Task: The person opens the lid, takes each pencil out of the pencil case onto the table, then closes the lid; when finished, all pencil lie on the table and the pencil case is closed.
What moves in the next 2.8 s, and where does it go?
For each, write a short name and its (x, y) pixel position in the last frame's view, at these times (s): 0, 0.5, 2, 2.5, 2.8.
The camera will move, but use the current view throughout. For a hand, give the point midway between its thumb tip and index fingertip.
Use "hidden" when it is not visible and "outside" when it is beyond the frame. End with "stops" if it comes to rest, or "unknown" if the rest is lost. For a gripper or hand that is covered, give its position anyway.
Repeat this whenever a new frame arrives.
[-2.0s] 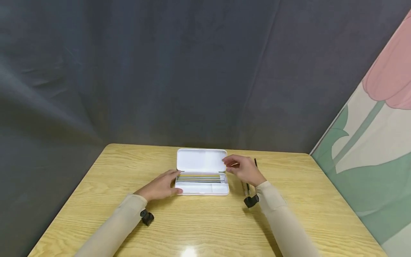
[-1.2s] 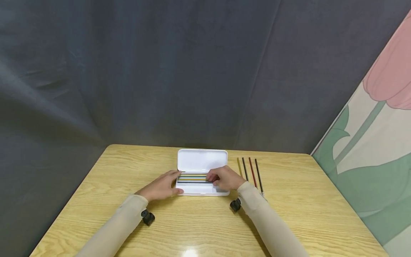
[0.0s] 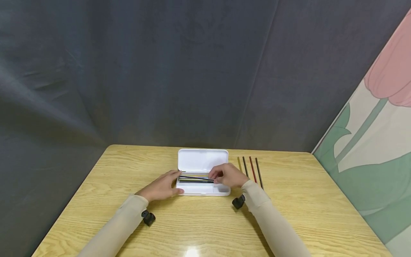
dark blue pencil: (201, 178) (207, 160) (266, 176) (266, 182) (266, 182)
right hand: (216, 181) (221, 166) (271, 176) (269, 169) (251, 157)

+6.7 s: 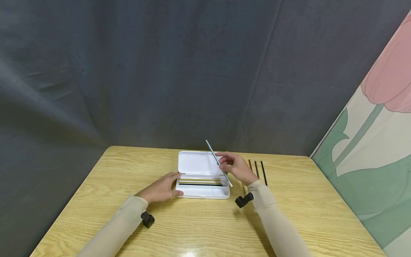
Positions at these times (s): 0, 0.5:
light blue pencil: (219, 163) (242, 156)
right hand: (222, 161) (245, 154)

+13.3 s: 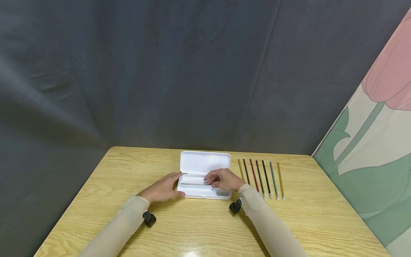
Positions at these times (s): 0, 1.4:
black pencil: (201, 184) (210, 169)
right hand: (213, 184) (216, 170)

